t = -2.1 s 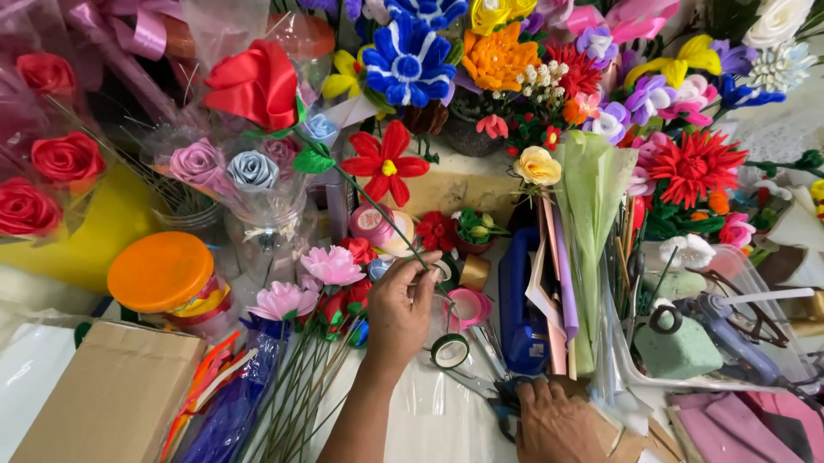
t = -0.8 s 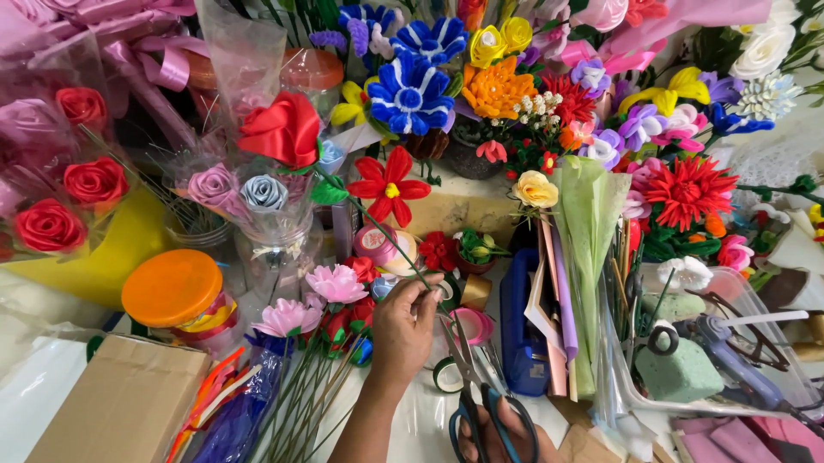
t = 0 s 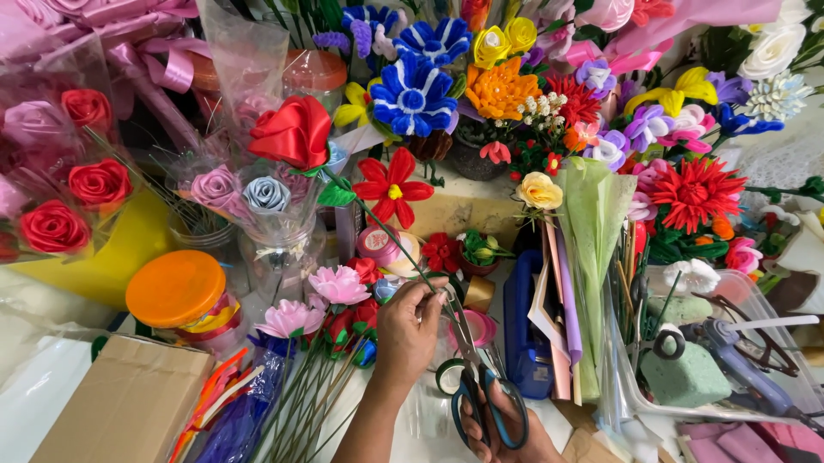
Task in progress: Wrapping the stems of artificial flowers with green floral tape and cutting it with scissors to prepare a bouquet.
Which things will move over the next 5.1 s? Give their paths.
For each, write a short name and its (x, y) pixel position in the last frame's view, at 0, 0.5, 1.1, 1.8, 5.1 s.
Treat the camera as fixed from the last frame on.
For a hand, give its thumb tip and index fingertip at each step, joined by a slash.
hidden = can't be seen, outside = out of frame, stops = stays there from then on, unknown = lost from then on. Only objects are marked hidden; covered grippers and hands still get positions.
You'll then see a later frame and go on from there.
large red satin rose with leaf and green stem: (292, 134) (294, 133) (295, 117) (440, 205) (657, 283)
blue-handled scissors: (475, 369) (478, 369) (522, 420) (529, 418) (527, 429)
left hand: (439, 295)/(446, 286) (435, 296)/(446, 285) (443, 300)/(453, 293) (483, 421)/(489, 410) (426, 462)/(441, 442)
right hand: (492, 380)/(466, 409) (494, 382)/(473, 413) (523, 446)/(536, 456) (545, 447)/(549, 431) (573, 412)/(555, 409)

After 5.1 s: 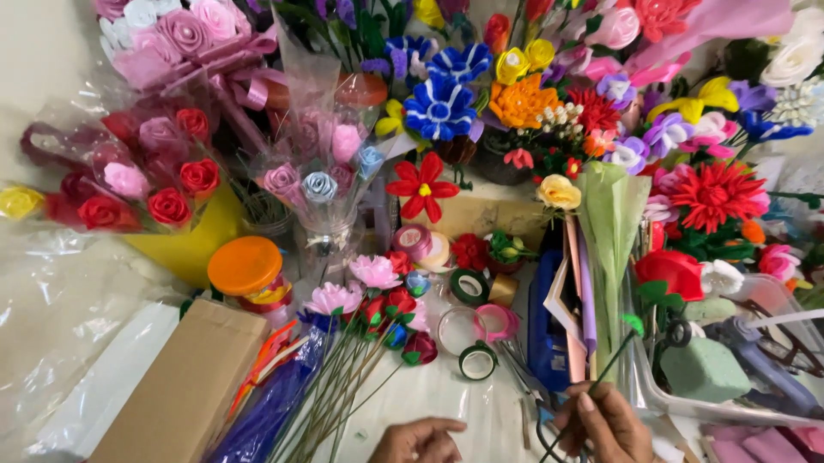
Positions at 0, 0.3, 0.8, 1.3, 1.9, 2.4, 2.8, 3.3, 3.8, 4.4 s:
large red satin rose with leaf and green stem: (668, 278) (615, 284) (505, 298) (495, 299) (486, 277) (481, 289) (486, 290) (496, 283) (638, 298) (625, 296)
dark maroon rose on stem: (420, 349) (420, 349) (420, 349) (394, 330) (411, 360) (417, 350) (418, 310) (448, 340) stops
left hand: (444, 431)/(459, 417) (408, 412)/(416, 396) (383, 428)/(386, 407) (385, 390)/(378, 362) (404, 422)/(407, 402) (362, 401)/(366, 390) (382, 376)/(382, 365) (406, 394)/(397, 373) (367, 303)/(354, 277) (354, 247)/(342, 216)
right hand: (584, 397)/(568, 395) (596, 423)/(587, 422) (532, 425)/(521, 430) (525, 417)/(515, 427) (489, 389)/(480, 394) (486, 394)/(477, 400) (490, 393)/(481, 400) (494, 392)/(482, 394) (519, 381)/(507, 382) (519, 378)/(509, 374)

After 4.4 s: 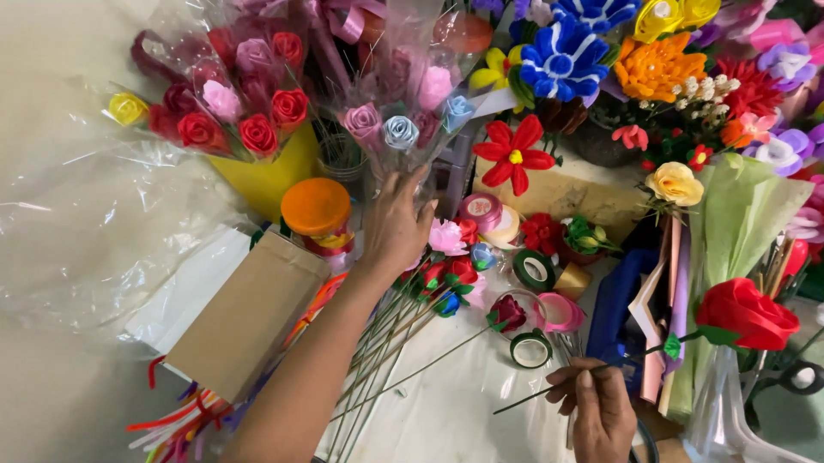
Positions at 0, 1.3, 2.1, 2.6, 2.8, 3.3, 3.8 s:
large red satin rose with leaf and green stem: (744, 315) (683, 273) (600, 230) (612, 229) (618, 224) (630, 208) (783, 71)
red satin rose with green stem: (466, 231) (493, 224) (547, 238) (593, 219) (597, 215) (612, 200) (758, 95)
left hand: (434, 203)/(427, 168) (425, 289)/(424, 294) (514, 344)/(523, 326) (516, 347)/(516, 305) (510, 374)/(512, 344) (483, 364)/(492, 371) (432, 180)/(343, 143)
right hand: (586, 374)/(574, 367) (581, 371)/(567, 372) (520, 339)/(508, 343) (519, 341)/(510, 350) (528, 339)/(515, 352) (503, 328)/(500, 331) (517, 189)/(519, 187)

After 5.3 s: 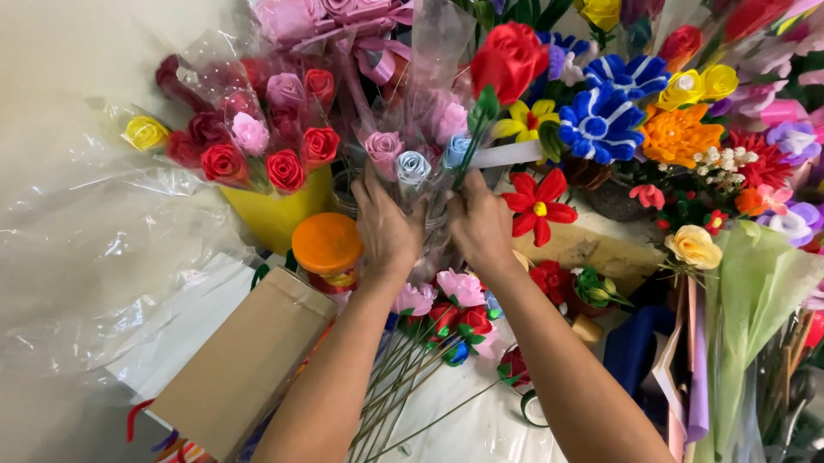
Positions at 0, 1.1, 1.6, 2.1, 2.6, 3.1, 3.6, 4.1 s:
large red satin rose with leaf and green stem: (512, 59) (515, 141) stops
red satin rose with green stem: (496, 77) (454, 164) stops
left hand: (425, 195)/(370, 160) (438, 211)/(370, 168) (445, 241)/(379, 184) (437, 245)/(375, 200) (435, 380)/(427, 346) (415, 361)/(417, 347) (413, 358)/(413, 352) (422, 346)/(419, 341)
right hand: (454, 197)/(463, 194) (511, 319)/(503, 300) (494, 415)/(484, 401) (498, 436)/(488, 405) (468, 433)/(476, 394) (470, 432)/(473, 394) (476, 427)/(474, 395) (477, 428)/(473, 396)

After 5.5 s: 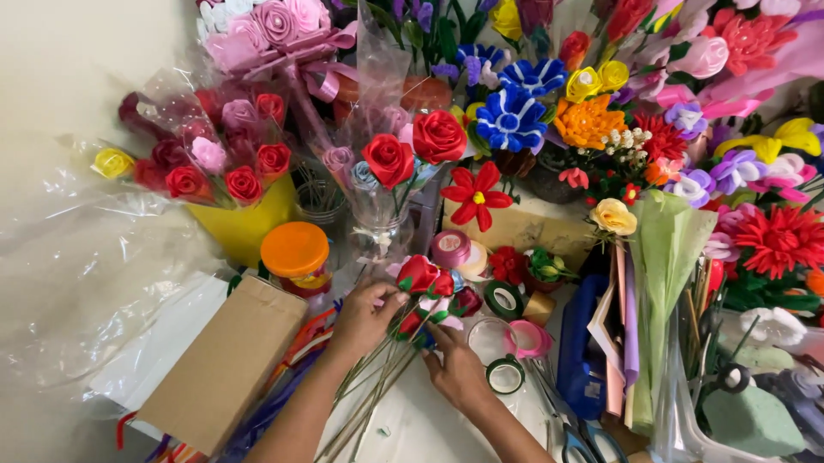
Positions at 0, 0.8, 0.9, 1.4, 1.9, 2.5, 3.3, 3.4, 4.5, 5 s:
small red satin rosebud on thin stem: (417, 275) (412, 293) (420, 315) (443, 320) (543, 336) (520, 329) (525, 301) (525, 299) (468, 281) (463, 405)
white double-sided tape roll: (491, 340) (491, 340) (491, 340) (491, 340) (491, 340) (485, 342) (478, 379) (462, 406) (422, 413) outside
dark maroon rose on stem: (465, 302) (456, 258) (465, 270) (486, 281) stops
left hand: (404, 296)/(403, 298) (400, 333)/(409, 333) (410, 349)/(418, 352) (457, 351)/(458, 356) (483, 386)/(479, 360) (464, 375)/(490, 353) (473, 411)/(462, 399) (452, 435)/(446, 427) (404, 452)/(416, 447) outside
right hand: (425, 352)/(428, 320) (426, 312)/(430, 301) (425, 322)/(432, 299) (475, 431)/(459, 435) (580, 455)/(556, 453) (545, 442)/(520, 443) (530, 395)/(515, 391) (536, 403)/(518, 402) (504, 379)/(490, 382) outside

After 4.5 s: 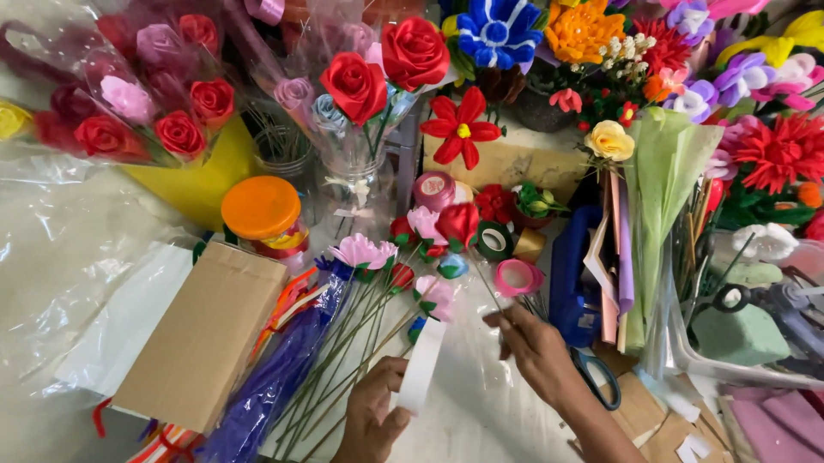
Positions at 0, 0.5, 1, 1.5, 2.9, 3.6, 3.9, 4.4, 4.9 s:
small red satin rosebud on thin stem: (457, 224) (459, 349) (459, 348) (459, 348) (454, 262) (482, 322) (492, 318) (511, 322) (515, 322)
white double-sided tape roll: (420, 367) (503, 436) (507, 437) (516, 442) (526, 354) (538, 385) (518, 379) (517, 366) (515, 364)
left hand: (405, 407)/(416, 399) outside/(485, 454) outside/(494, 457) (463, 395)/(472, 368) (454, 278)/(460, 265) (480, 357)/(486, 336) (488, 358)/(486, 343) (488, 360)/(499, 346) (492, 358)/(501, 348)
right hand: (499, 320)/(485, 324) (545, 408)/(541, 399) (524, 397)/(518, 400) (524, 395)/(521, 404) (515, 318)/(518, 327) (536, 354)/(532, 357) (525, 367)/(525, 346) (516, 356)/(524, 333) (519, 353)/(528, 328)

